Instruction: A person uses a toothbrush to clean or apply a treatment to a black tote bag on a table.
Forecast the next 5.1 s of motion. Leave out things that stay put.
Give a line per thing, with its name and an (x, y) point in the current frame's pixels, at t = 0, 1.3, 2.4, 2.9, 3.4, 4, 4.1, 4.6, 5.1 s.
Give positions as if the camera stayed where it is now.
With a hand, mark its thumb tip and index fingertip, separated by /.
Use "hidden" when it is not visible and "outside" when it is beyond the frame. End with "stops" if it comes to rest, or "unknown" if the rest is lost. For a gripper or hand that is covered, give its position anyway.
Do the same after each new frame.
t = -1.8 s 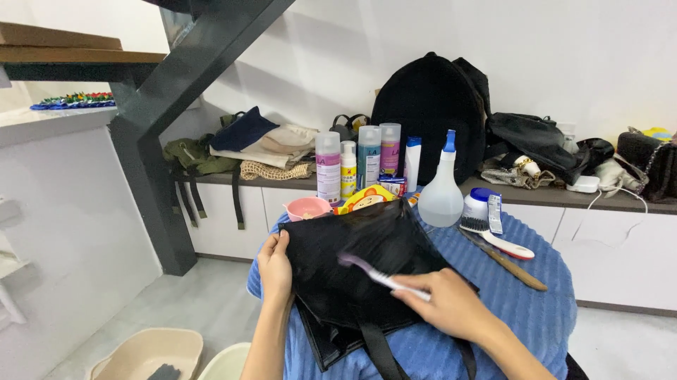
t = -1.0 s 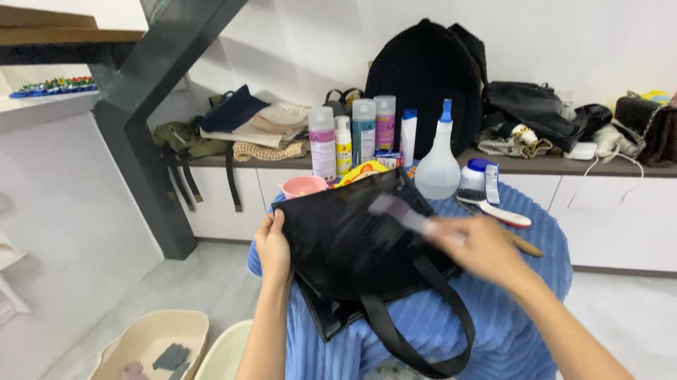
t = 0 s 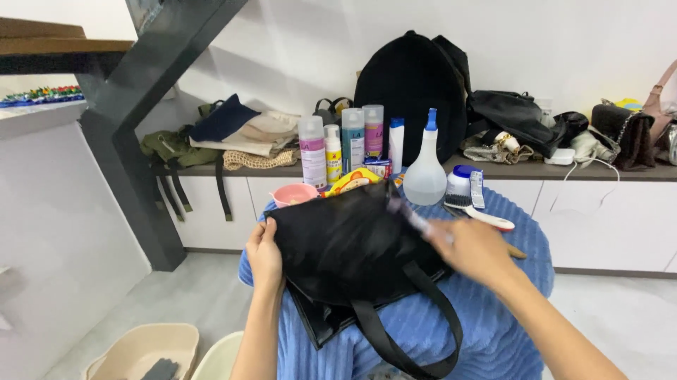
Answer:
purple and white toothbrush: (421, 224) (402, 216) (371, 229) (382, 213) (350, 221) (420, 187) (429, 199) (435, 183) (399, 187)
left hand: (271, 223)/(278, 234) (270, 225)/(277, 237) (271, 222)/(272, 242) (269, 223)/(271, 244) (269, 223)/(270, 245) (268, 224)/(269, 246) (267, 224)/(270, 245) (265, 224)/(252, 216) (408, 171)/(418, 188)
right hand: (418, 247)/(419, 245) (399, 242)/(395, 231) (376, 246)/(367, 233) (384, 230)/(379, 212) (372, 236)/(361, 219) (437, 198)/(425, 188) (450, 207)/(438, 200) (457, 200)/(442, 195) (413, 199)/(397, 201)

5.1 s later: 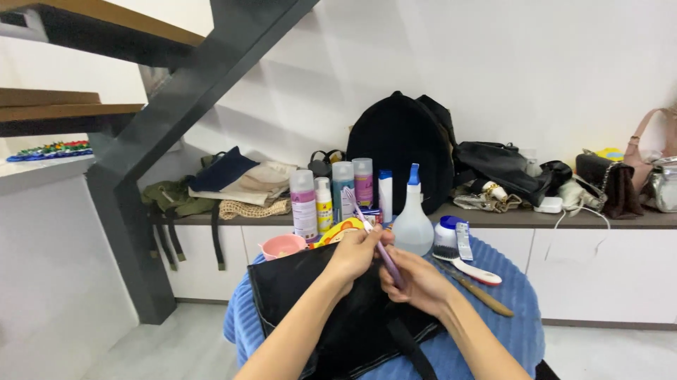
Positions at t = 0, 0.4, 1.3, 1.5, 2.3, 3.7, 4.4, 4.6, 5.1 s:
purple and white toothbrush: (374, 239) (346, 234) (347, 241) (360, 261) (357, 256) (393, 304) (340, 237) (352, 248) (372, 280)
black tote bag: (336, 312) (342, 305) (347, 311) (347, 309) (348, 312) (347, 309) (352, 312) stops
left hand: (381, 224)/(392, 240) (352, 238)/(354, 233) (339, 254)/(355, 244) (344, 264)/(360, 261) (346, 268)/(359, 262) (368, 298)/(384, 301) (339, 250)/(346, 251) (344, 255)/(357, 249) (356, 280)/(367, 280)
right hand: (389, 250)/(374, 251) (384, 240)/(383, 247) (385, 235)/(379, 240) (386, 236)/(381, 241) (389, 236)/(382, 247) (392, 236)/(387, 240) stops

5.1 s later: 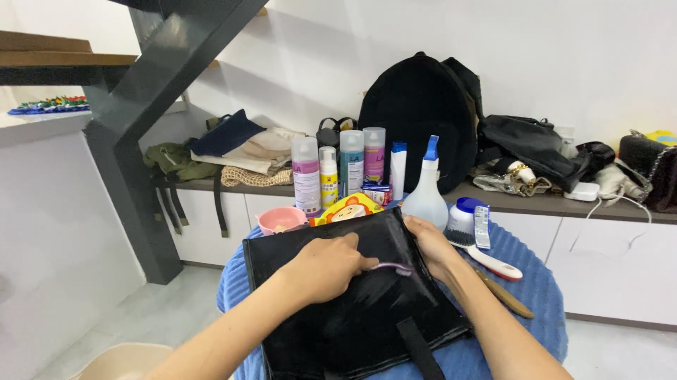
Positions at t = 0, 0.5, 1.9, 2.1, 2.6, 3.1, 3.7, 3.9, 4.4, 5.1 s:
purple and white toothbrush: (370, 267) (344, 232) (382, 275) (386, 283) (406, 309) (378, 293) (415, 292) (408, 263) (404, 263) (391, 240)
left hand: (352, 265)/(365, 266) (332, 251)/(360, 241) (360, 291)/(397, 281) (366, 289)/(393, 284) (378, 305)/(410, 304) (361, 291)/(391, 294) (387, 273)/(415, 283) (384, 246)/(409, 256) (386, 247)/(413, 261) (372, 229)/(396, 236)

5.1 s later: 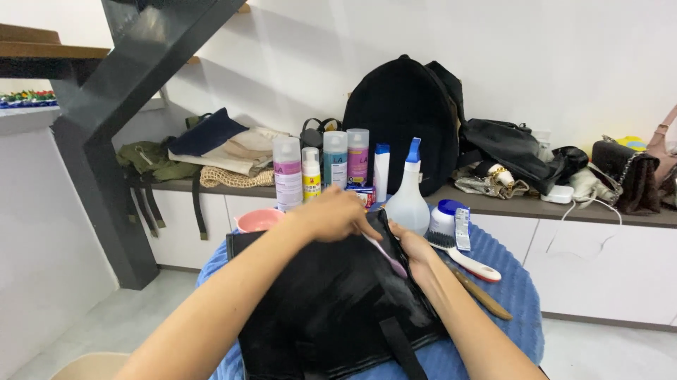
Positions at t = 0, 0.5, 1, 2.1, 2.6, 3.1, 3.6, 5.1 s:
purple and white toothbrush: (374, 244) (351, 209) (346, 223) (355, 227) (358, 254) (360, 299) (374, 321) (347, 336)
left hand: (355, 233)/(379, 240) (334, 203)/(354, 204) (332, 227)/(350, 228) (337, 225)/(356, 225) (339, 251)/(355, 254) (341, 303)/(359, 291) (351, 327)/(372, 318) (328, 332)/(349, 328)
right hand: (388, 218)/(380, 221) (385, 221)/(381, 222) (385, 220)/(387, 219) (387, 223)/(384, 220) (389, 218)/(380, 228) (407, 271)/(404, 295) (412, 274)/(400, 285) (408, 276)/(398, 286)

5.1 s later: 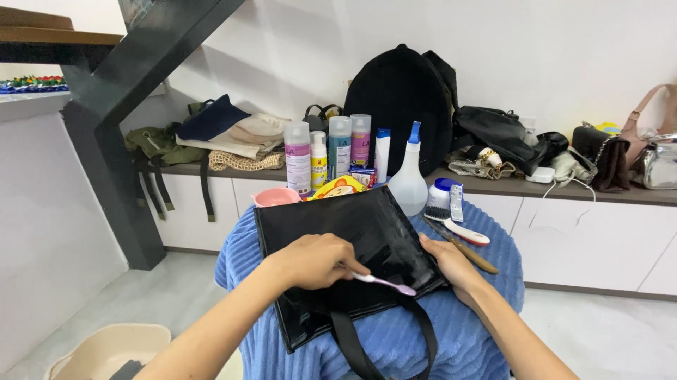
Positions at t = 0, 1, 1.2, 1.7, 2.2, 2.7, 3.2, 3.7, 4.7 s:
purple and white toothbrush: (368, 278) (372, 277) (371, 276) (352, 251) (354, 261) (348, 273) (341, 278) (330, 263) (350, 227)
left hand: (353, 274)/(370, 272) (353, 274)/(359, 269) (353, 274)/(363, 268) (346, 262)/(352, 256) (338, 265)/(347, 258) (333, 273)/(341, 267) (329, 278)/(338, 273) (321, 265)/(330, 262) (333, 252)/(352, 227)
right hand: (414, 235)/(405, 245) (411, 235)/(400, 248) (409, 237)/(399, 250) (410, 238)/(401, 253) (412, 239)/(402, 253) (408, 240)/(398, 255) (409, 240)/(398, 257) (412, 240)/(401, 259) (378, 249)/(367, 258)

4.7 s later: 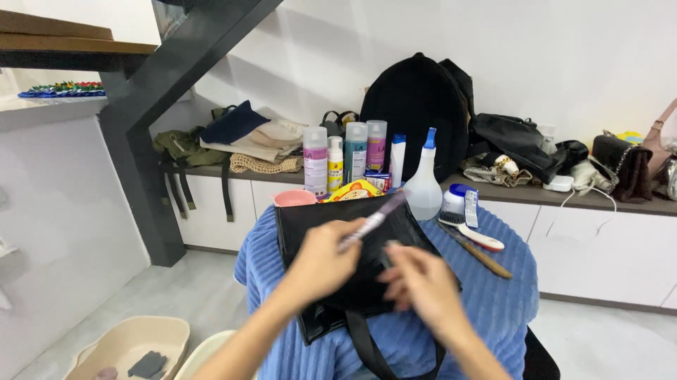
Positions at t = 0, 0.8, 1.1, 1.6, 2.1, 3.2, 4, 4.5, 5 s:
purple and white toothbrush: (369, 224) (398, 289) (408, 297) (372, 321) (413, 295) (410, 299) (392, 316) (414, 320) (366, 336)
left hand: (353, 247)/(371, 224) (326, 292)/(317, 230) (326, 299)/(317, 242) (321, 304)/(314, 246) (320, 304)/(312, 250) stops
right hand: (395, 246)/(384, 254) (410, 306)/(397, 285) (416, 324)/(400, 303) (396, 341)/(375, 320) (416, 313)/(405, 307) (412, 315)/(397, 301) (410, 330)/(389, 315) (421, 340)/(406, 328) (386, 366)/(369, 344)

